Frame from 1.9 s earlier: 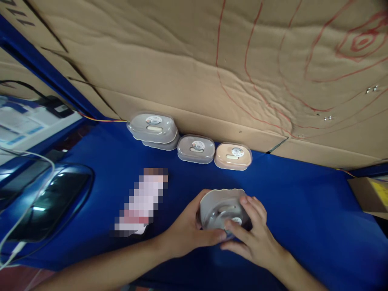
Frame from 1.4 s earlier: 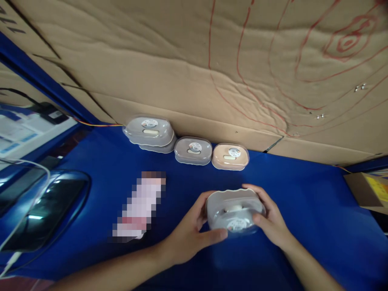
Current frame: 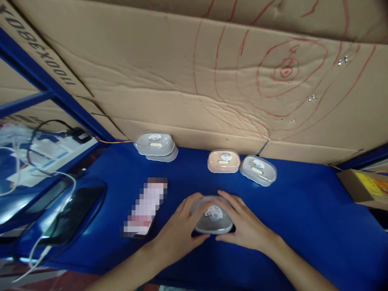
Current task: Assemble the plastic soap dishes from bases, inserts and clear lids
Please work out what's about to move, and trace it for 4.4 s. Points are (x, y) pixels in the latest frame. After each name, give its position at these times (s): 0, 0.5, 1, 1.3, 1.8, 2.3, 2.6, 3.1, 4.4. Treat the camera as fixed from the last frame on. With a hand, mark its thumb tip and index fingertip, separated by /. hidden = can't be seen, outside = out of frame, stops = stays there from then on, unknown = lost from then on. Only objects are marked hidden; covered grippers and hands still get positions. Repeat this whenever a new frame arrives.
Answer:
clear soap dish lid with sticker: (212, 213) (222, 201) (215, 200) (211, 203) (211, 205) (222, 194) (202, 165) (189, 158) (190, 159)
taupe gray slotted insert: (212, 217) (221, 204) (215, 203) (211, 204) (211, 205) (211, 204) (213, 212) (212, 212) (186, 183)
cream soap dish base: hidden (215, 217) (208, 215) (205, 200) (206, 201) (207, 201) (209, 209) (208, 209) (216, 236)
left hand: (205, 232)/(212, 203) (192, 183)/(202, 180) (195, 191)/(200, 181) (193, 193)/(195, 178) (194, 186)/(209, 187) (196, 188)/(213, 192) (200, 193)/(215, 199) (198, 193)/(214, 198) (211, 212)/(228, 227)
right hand: (220, 238)/(215, 198) (225, 225)/(228, 191) (222, 227)/(225, 191) (220, 227)/(223, 196) (218, 237)/(221, 200) (231, 220)/(231, 191) (205, 183)/(210, 161) (191, 169)/(194, 156) (183, 202)/(181, 178)

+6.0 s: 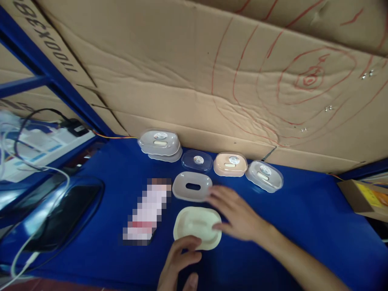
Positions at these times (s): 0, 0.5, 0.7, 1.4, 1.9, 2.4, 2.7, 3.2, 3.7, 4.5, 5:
clear soap dish lid with sticker: (266, 174) (266, 174) (266, 174) (266, 174) (266, 174) (266, 174) (266, 174) (266, 174) (266, 174) (237, 221) (254, 174)
light gray slotted insert: (264, 177) (264, 177) (264, 177) (264, 177) (264, 177) (264, 177) (264, 177) (264, 177) (264, 177) (234, 222) (233, 230)
clear soap dish lid with sticker: (231, 162) (231, 174) (240, 185) (225, 167) stops
peach slotted insert: (230, 166) (230, 177) (240, 188) (227, 221) (223, 219) (234, 192) stops
cream soap dish base: hidden hidden hidden (227, 220) (226, 220) (235, 251) (233, 240) (257, 242) (243, 232) (248, 231) (248, 231)
left hand: (193, 264)/(202, 253) (220, 201)/(230, 205) (210, 193)/(228, 199) (208, 196)/(227, 200) (205, 194)/(228, 203) (219, 209)/(240, 227) (216, 206)/(235, 218) (182, 226)/(184, 201) (173, 218)/(172, 196) (215, 196)/(239, 202) (215, 197)/(232, 201)
right hand: (211, 226)/(205, 194) (227, 188)/(228, 167) (233, 205)/(238, 176) (219, 176)/(220, 161) (224, 259)/(217, 205) (234, 208)/(231, 183) (236, 214)/(229, 186) (261, 266)/(250, 231) (249, 258)/(237, 227) (246, 255)/(242, 203) (254, 186)/(254, 171)

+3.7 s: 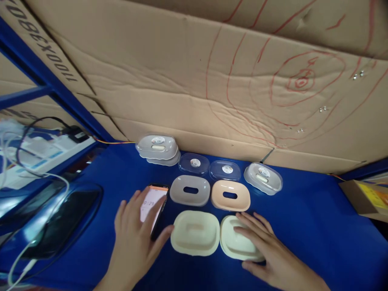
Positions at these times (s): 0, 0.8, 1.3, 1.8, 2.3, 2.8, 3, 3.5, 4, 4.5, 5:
clear soap dish lid with sticker: (264, 176) (235, 226) (252, 177) stops
light gray slotted insert: (263, 179) (233, 227) (231, 236) (231, 236) (266, 200) (270, 204) stops
cream soap dish base: hidden hidden (232, 230) (232, 231) (233, 235) (235, 236) (244, 243) (295, 252) (289, 249) stops
taupe gray slotted insert: (190, 191) (190, 191) (190, 191) (190, 191) (190, 191) (190, 191) (190, 191) (190, 191) (190, 191) (190, 191) (189, 200)
cream soap dish base: (195, 233) (195, 233) (195, 233) (195, 233) (195, 233) (195, 233) (195, 233) (195, 233) (195, 233) (181, 237) (185, 236)
left hand: (170, 224)/(169, 202) (212, 201)/(237, 206) (211, 202)/(230, 205) (211, 203)/(231, 208) (214, 206)/(231, 210) (215, 207)/(231, 211) (221, 213)/(237, 214) (190, 254)/(199, 224) (187, 251)/(192, 218) (169, 255)/(159, 215) unknown
right hand: (249, 265)/(236, 233) (244, 262)/(239, 208) (253, 189)/(253, 174) (237, 285)/(226, 227) (269, 216)/(265, 194) (260, 238)/(256, 198) (249, 286)/(231, 238) (298, 274)/(288, 244) (259, 255)/(255, 230) (210, 255)/(196, 217) (200, 216)/(193, 208)

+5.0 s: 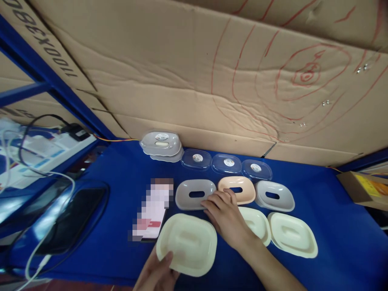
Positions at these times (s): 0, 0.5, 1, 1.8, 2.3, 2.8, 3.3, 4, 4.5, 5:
clear soap dish lid with sticker: (196, 159) (196, 159) (196, 159) (208, 221) (213, 237) (225, 226) (222, 242) (219, 240) (223, 243) (224, 237)
taupe gray slotted insert: (196, 194) (201, 222) (203, 225) (205, 222) (210, 235) (223, 223) (220, 239) (217, 237) (222, 234) (223, 229)
cream soap dish base: (197, 226) (202, 224) hidden hidden hidden hidden hidden hidden (222, 232) (223, 226)
right hand: (206, 209)/(199, 202) (214, 247)/(206, 243) (203, 243)/(197, 226) (209, 240)/(200, 209) (219, 266)/(208, 232) (232, 251)/(225, 230) (232, 272)/(221, 237) (239, 266)/(234, 227) (257, 278)/(249, 214) (252, 256)/(251, 211)

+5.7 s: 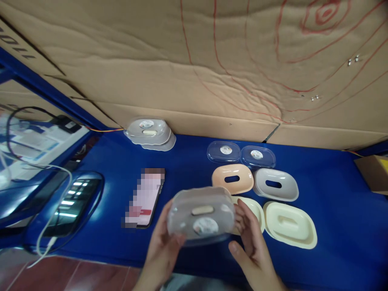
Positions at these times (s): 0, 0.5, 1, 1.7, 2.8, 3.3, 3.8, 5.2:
clear soap dish lid with sticker: (202, 217) (190, 145) (190, 150) (198, 156) (192, 147) stops
taupe gray slotted insert: (202, 212) (190, 149) stops
peach slotted insert: (232, 179) (232, 179) (232, 179) (232, 179) (232, 179) (232, 179) (232, 179) (210, 205)
cream soap dish base: (252, 213) (240, 215) (236, 215) (229, 215) (230, 214) (230, 214) (238, 213) (208, 204)
left hand: (183, 224)/(174, 195) (180, 141)/(177, 136) (185, 162)/(178, 141) (194, 169)/(200, 153) (186, 158)/(194, 145) (195, 160)/(201, 143) (197, 189)/(205, 176) (192, 184)/(214, 193)
right hand: (233, 243)/(240, 205) (235, 250)/(225, 238) (240, 241)/(221, 235) (233, 238)/(216, 238) (233, 237)/(216, 236) (233, 237)/(216, 236) (240, 243)/(225, 237) (223, 226)/(208, 220)

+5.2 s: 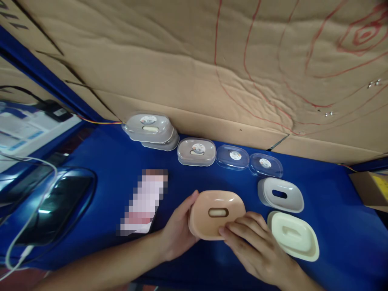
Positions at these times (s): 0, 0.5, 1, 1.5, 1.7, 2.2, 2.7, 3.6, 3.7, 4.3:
clear soap dish lid with sticker: (233, 157) (233, 157) (233, 157) (231, 155) (235, 178) (225, 219) (223, 216) (222, 217) (222, 214) (219, 221)
left hand: (200, 190)/(224, 201) (201, 190)/(221, 199) (201, 190)/(222, 199) (202, 190)/(219, 195) (203, 192)/(220, 199) (208, 188)/(226, 199) (210, 195)/(226, 196) (208, 192)/(230, 201) (208, 191)/(231, 201) (207, 188)/(232, 201)
right hand: (234, 237)/(219, 231) (231, 239)/(217, 230) (221, 232)/(211, 227) (238, 179)/(235, 160) (236, 191)/(235, 171) (247, 243)/(232, 216) (246, 241)/(229, 218) (233, 235)/(222, 217) (231, 236)/(219, 218) (228, 239)/(214, 225)

